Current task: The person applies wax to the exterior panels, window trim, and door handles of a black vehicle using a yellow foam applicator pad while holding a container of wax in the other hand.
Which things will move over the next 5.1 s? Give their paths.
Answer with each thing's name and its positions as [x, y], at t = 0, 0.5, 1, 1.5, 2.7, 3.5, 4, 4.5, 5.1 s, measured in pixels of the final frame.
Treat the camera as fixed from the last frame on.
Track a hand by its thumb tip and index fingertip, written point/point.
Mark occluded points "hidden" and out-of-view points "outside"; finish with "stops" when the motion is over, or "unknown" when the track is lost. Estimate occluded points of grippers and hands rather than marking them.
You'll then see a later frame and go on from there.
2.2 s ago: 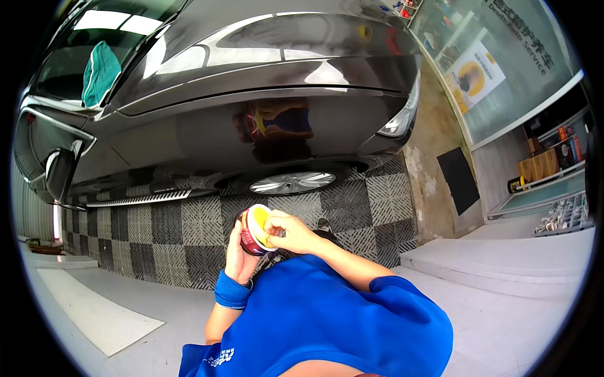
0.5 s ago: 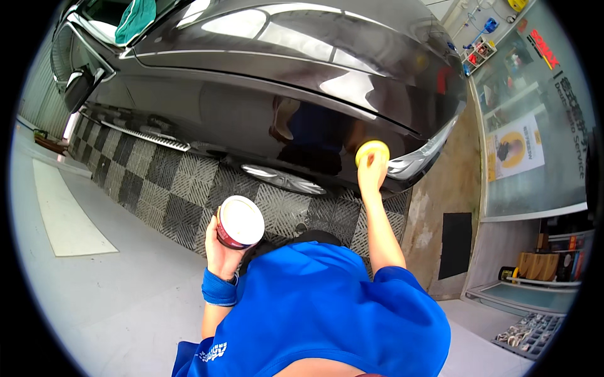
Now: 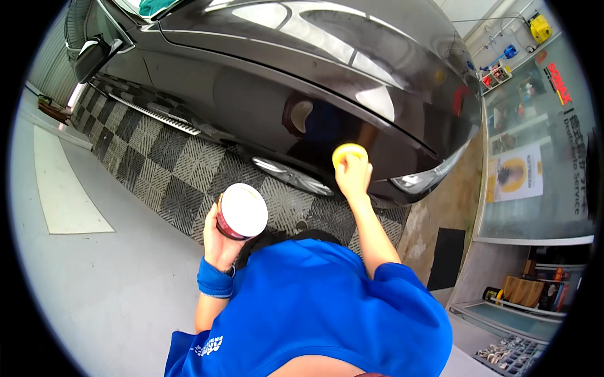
red tub of white wax: [242, 212] [211, 193] [183, 187] [165, 183] [167, 169] [148, 130] [133, 124] [132, 127] [126, 124]
yellow foam applicator pad: [350, 157] [362, 137] [347, 139] [341, 142] [289, 111] [267, 104] [241, 92] [226, 76] [193, 73]
left hand: [213, 202]/[230, 190] [185, 184]/[202, 172] [159, 179]/[175, 166] [144, 173]/[161, 162] [148, 155]/[165, 147] [135, 117]/[151, 113] [125, 110]/[140, 109] [125, 114]/[138, 112] [119, 114]/[131, 110]
right hand: [345, 158]/[346, 157] [353, 136]/[357, 136] [339, 133]/[343, 135] [331, 125]/[335, 133] [285, 102]/[291, 105] [268, 100]/[274, 105] [243, 87]/[249, 92] [220, 80]/[226, 80] [192, 72]/[195, 73]

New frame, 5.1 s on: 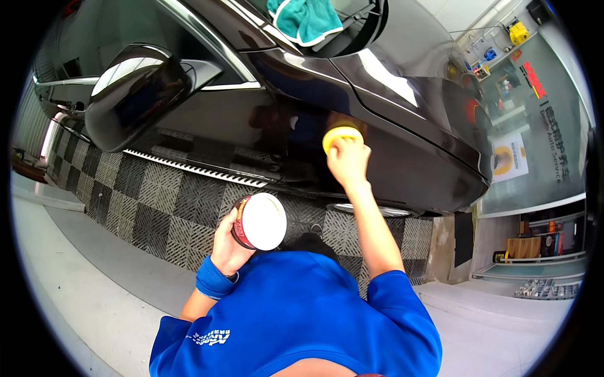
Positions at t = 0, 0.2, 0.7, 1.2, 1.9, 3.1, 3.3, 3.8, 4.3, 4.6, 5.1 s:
red tub of white wax: [260, 221] [252, 222] [237, 227] [239, 224] [254, 203] [237, 228] [236, 227] [236, 225] [242, 226] [245, 226] [250, 223]
yellow foam applicator pad: [343, 140] [346, 122] [317, 117] [292, 89] [304, 175] [329, 128] [302, 129] [320, 168] [348, 135] [358, 159] [356, 178]
left hand: [232, 206]/[253, 196] [226, 208]/[247, 197] [210, 215]/[229, 202] [210, 212]/[231, 199] [227, 191]/[249, 180] [214, 216]/[235, 209] [212, 215]/[234, 208] [211, 211]/[233, 204] unknown
right hand: [344, 140]/[344, 140] [334, 124]/[335, 125] [309, 122]/[310, 115] [278, 105]/[282, 96] [318, 182]/[315, 171] [309, 131]/[316, 129] [287, 139]/[293, 136] [310, 171]/[313, 166] [330, 145]/[333, 139] [345, 158]/[345, 155] [352, 174]/[352, 170]

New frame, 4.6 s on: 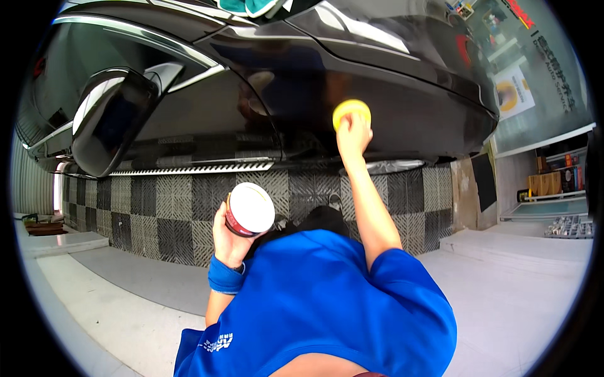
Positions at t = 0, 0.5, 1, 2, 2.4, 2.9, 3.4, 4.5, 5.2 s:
red tub of white wax: [250, 210] [255, 206] [273, 204] [317, 192] [336, 190] [361, 193] [367, 185] hidden [417, 206]
yellow foam applicator pad: [351, 115] [355, 136] [361, 107] [400, 138] [418, 127] [441, 135] [440, 144] [460, 151] [443, 150]
left hand: [222, 200]/[243, 189] [225, 195]/[247, 184] [246, 189]/[268, 182] [293, 175]/[313, 168] [314, 174]/[330, 168] [343, 179]/[355, 171] [353, 166]/[365, 164] unknown
right hand: [338, 117]/[336, 114] [350, 133]/[349, 129] [355, 112]/[354, 114] [397, 131]/[394, 135] [410, 129]/[410, 129] [436, 132]/[433, 134] [437, 142]/[436, 143] [463, 149]/[463, 151] [445, 148]/[446, 150]

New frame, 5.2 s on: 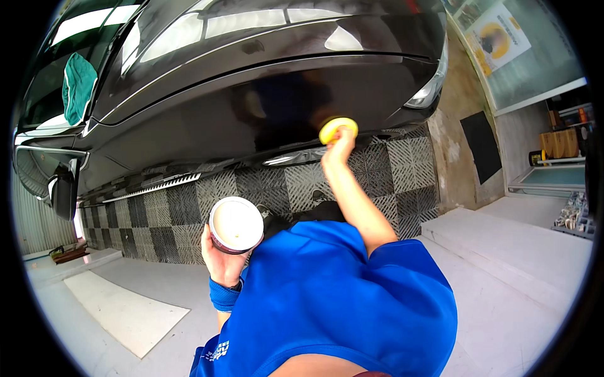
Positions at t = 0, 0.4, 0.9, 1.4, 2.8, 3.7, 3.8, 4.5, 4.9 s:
red tub of white wax: [236, 225] [219, 225] [181, 220] [175, 216] [139, 216] [149, 226] [147, 227] [127, 226] [127, 224]
yellow foam applicator pad: [338, 130] [373, 127] [374, 125] [363, 126] [293, 133] [221, 158] [229, 158] [208, 151] [171, 167]
left hand: [203, 223]/[225, 205] [190, 220]/[210, 205] [157, 214]/[175, 201] [153, 206]/[170, 197] [124, 201]/[140, 198] [130, 212]/[146, 207] [130, 213]/[144, 206] [115, 213]/[129, 208] [114, 211]/[129, 206]
right hand: [341, 126]/[341, 129] [380, 119]/[375, 120] [381, 117]/[377, 109] [371, 116]/[362, 116] [285, 127]/[285, 128] [215, 160]/[218, 158] [228, 158]/[230, 158] [200, 155]/[200, 154] [172, 170]/[173, 167]

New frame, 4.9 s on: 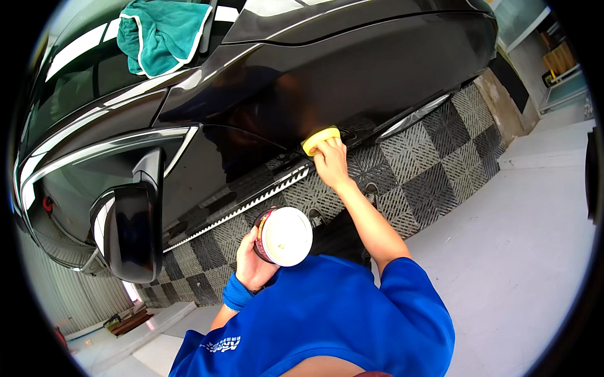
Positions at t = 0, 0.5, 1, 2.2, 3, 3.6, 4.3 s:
red tub of white wax: [283, 237] [282, 205] [290, 213] [286, 217] [284, 224] [269, 243] [285, 250]
yellow foam applicator pad: [321, 140] [334, 160] [296, 217] [401, 103] [370, 122] [327, 130] [345, 131]
left hand: [254, 223]/[276, 209] [258, 192]/[277, 182] [276, 192]/[293, 187] [267, 197]/[286, 196] [264, 206]/[284, 204] [249, 229]/[269, 226] [267, 233]/[284, 232]
right hand: [326, 143]/[325, 140] [351, 163]/[343, 145] [300, 223]/[292, 219] [400, 104]/[399, 101] [371, 121]/[375, 115] [314, 139]/[316, 135] [347, 134]/[349, 132]

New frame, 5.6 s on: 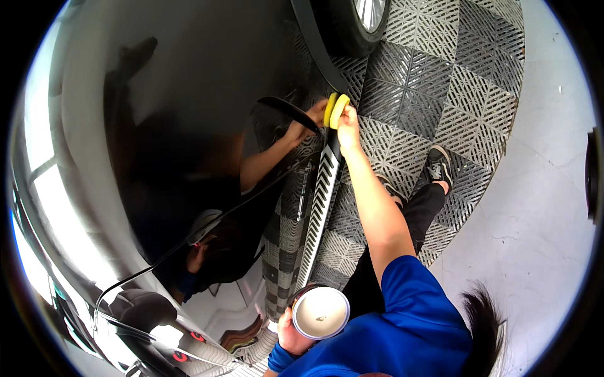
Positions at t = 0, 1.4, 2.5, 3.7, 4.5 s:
red tub of white wax: [320, 312] [328, 313] hidden [284, 374] outside
yellow foam applicator pad: [339, 111] [315, 98] [306, 130] [247, 182] [80, 291]
right hand: [336, 113]/[335, 102] [305, 109]/[316, 92] [296, 125]/[302, 121] [241, 186]/[246, 177] [88, 298]/[83, 293]

